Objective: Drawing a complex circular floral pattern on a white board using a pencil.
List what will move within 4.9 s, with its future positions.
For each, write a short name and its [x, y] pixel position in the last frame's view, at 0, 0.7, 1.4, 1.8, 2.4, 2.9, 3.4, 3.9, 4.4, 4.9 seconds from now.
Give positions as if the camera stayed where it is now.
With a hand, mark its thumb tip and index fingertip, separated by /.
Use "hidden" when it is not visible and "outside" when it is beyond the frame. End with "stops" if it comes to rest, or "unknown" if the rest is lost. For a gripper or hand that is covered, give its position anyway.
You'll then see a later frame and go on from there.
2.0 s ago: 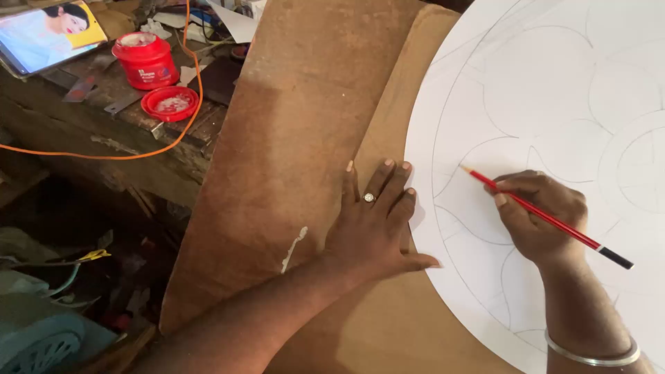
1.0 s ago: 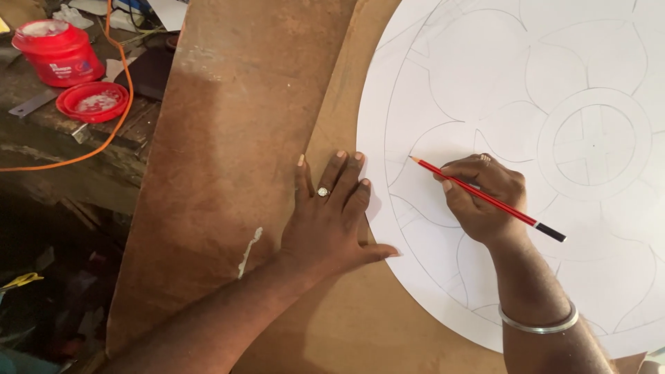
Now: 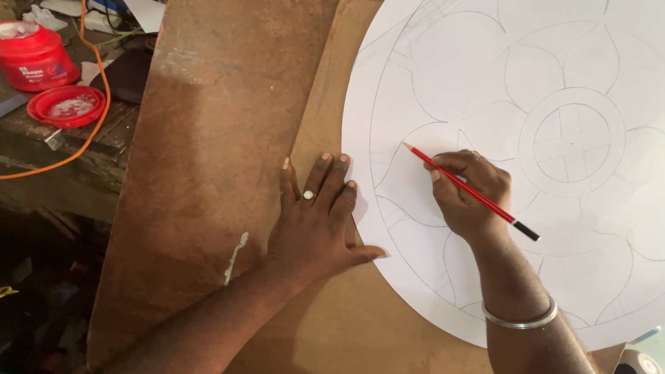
red pencil with black end: [472, 191] [471, 189] [473, 191] [476, 189] [477, 189] [480, 188] [476, 188] [491, 194] [477, 218] [477, 226]
round white board with floral drawing: [570, 143] [570, 143] [570, 143] [570, 143] [570, 143] [570, 143] [570, 143] [541, 125] [531, 107] [545, 117]
left hand: [381, 259]/[348, 184] [382, 260]/[347, 184] [383, 260]/[346, 185] [382, 262]/[346, 186] [383, 262]/[346, 185] [384, 263]/[346, 186] [383, 262]/[345, 186] [375, 289]/[352, 226] [383, 314]/[366, 268] [385, 315]/[365, 269]
right hand: [435, 170]/[435, 166] [442, 165]/[441, 159] [444, 165]/[444, 160] [449, 161]/[450, 156] [448, 165]/[448, 159] [455, 163]/[453, 156] [455, 161]/[451, 157] [460, 158]/[462, 158] [442, 185]/[443, 188] [439, 194]/[441, 194]

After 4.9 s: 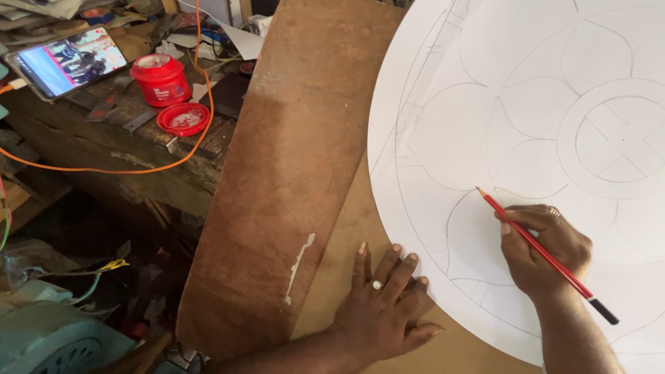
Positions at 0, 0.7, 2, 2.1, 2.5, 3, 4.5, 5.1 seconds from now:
red pencil with black end: [547, 256] [542, 266] [535, 263] [544, 261] [539, 263] [546, 262] [580, 297] [495, 304]
round white board with floral drawing: [621, 140] [621, 140] [621, 140] [621, 140] [621, 140] [621, 140] [614, 221] [567, 247]
left hand: [437, 333]/[420, 284] [435, 331]/[420, 285] [432, 334]/[418, 285] [432, 334]/[418, 285] [431, 334]/[418, 286] [431, 334]/[417, 282] [394, 251]/[367, 203] [391, 334]/[379, 277]
right hand: [505, 218]/[507, 219] [502, 231]/[507, 227] [509, 233]/[507, 226] [514, 231]/[511, 225] [508, 229]/[508, 226] [515, 231]/[513, 224] [533, 309]/[555, 267] [460, 304]/[484, 272]

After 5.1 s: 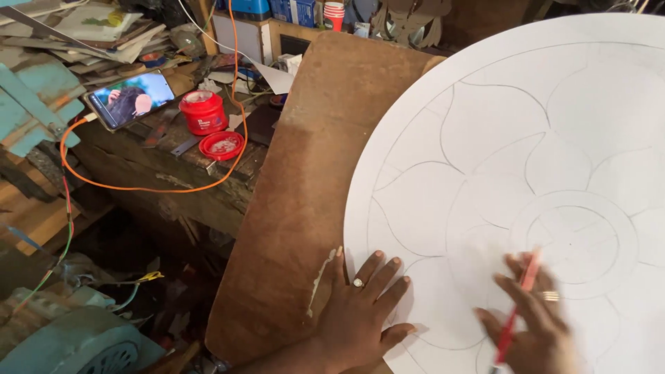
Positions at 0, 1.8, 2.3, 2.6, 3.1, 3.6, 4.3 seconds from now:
red pencil with black end: [516, 312] [493, 346] [501, 330] [593, 280] [634, 201] [493, 309] [465, 319]
round white board with floral drawing: [570, 244] [522, 270] [520, 246] stops
right hand: [482, 311]/[504, 280] [466, 349]/[476, 337] [479, 340]/[482, 329] [556, 271]/[539, 243] [587, 197]/[586, 186] [485, 310]/[492, 306] [457, 324]/[460, 319]

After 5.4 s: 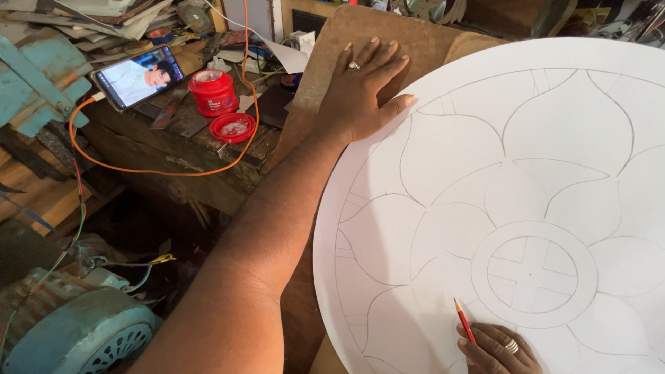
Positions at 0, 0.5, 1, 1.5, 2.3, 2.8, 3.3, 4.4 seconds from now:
red pencil with black end: [469, 331] [471, 334] [470, 335] [469, 336] [470, 335] [470, 335] [470, 337] [480, 350]

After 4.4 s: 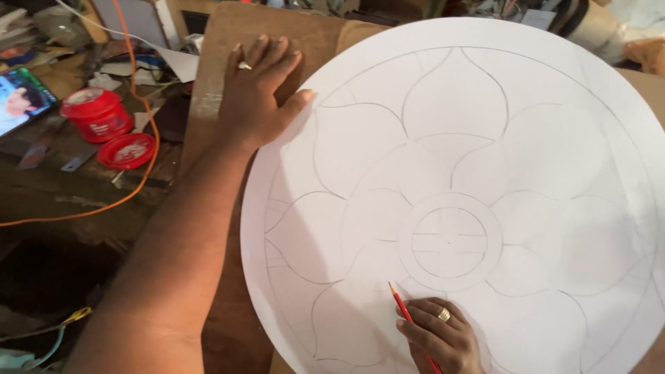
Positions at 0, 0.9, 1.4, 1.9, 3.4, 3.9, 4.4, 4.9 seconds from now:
red pencil with black end: [414, 326] [422, 335] [456, 295] [499, 274] hidden hidden hidden [458, 329]
round white board with floral drawing: [449, 242] [449, 242] [435, 236] [441, 227] [444, 255] [380, 110] [437, 159] [446, 112]
left hand: [310, 93]/[294, 54] [311, 95]/[296, 59] [291, 101]/[271, 97] [246, 202]/[238, 207] [241, 181]/[248, 183] [192, 221]/[194, 203] [357, 362]/[361, 323] [412, 335]/[437, 332]
right hand: [406, 324]/[404, 322] [418, 324]/[412, 317] [434, 288]/[452, 272] [480, 265]/[485, 242] unknown

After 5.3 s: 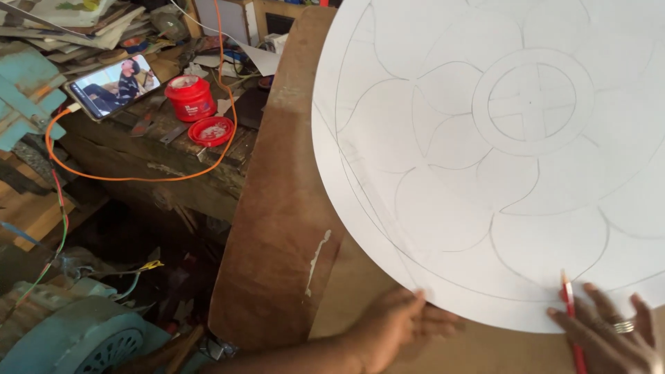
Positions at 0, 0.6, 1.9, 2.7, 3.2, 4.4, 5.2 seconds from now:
red pencil with black end: [572, 324] [647, 317] [584, 346] [579, 348] [619, 327] [590, 341] [585, 339]
round white board with floral drawing: [530, 103] [506, 105] [551, 128] [580, 138] [538, 123] [523, 149] [523, 149]
left hand: [425, 290]/[445, 303] [393, 276]/[358, 214] [417, 276]/[384, 204] [437, 257]/[414, 195] [443, 269]/[418, 217] stops
right hand: [558, 337]/[559, 311] [618, 310]/[620, 283] [554, 334]/[567, 310] [554, 328]/[570, 315] [596, 309]/[612, 292] [548, 304]/[549, 303] [546, 303]/[547, 302]

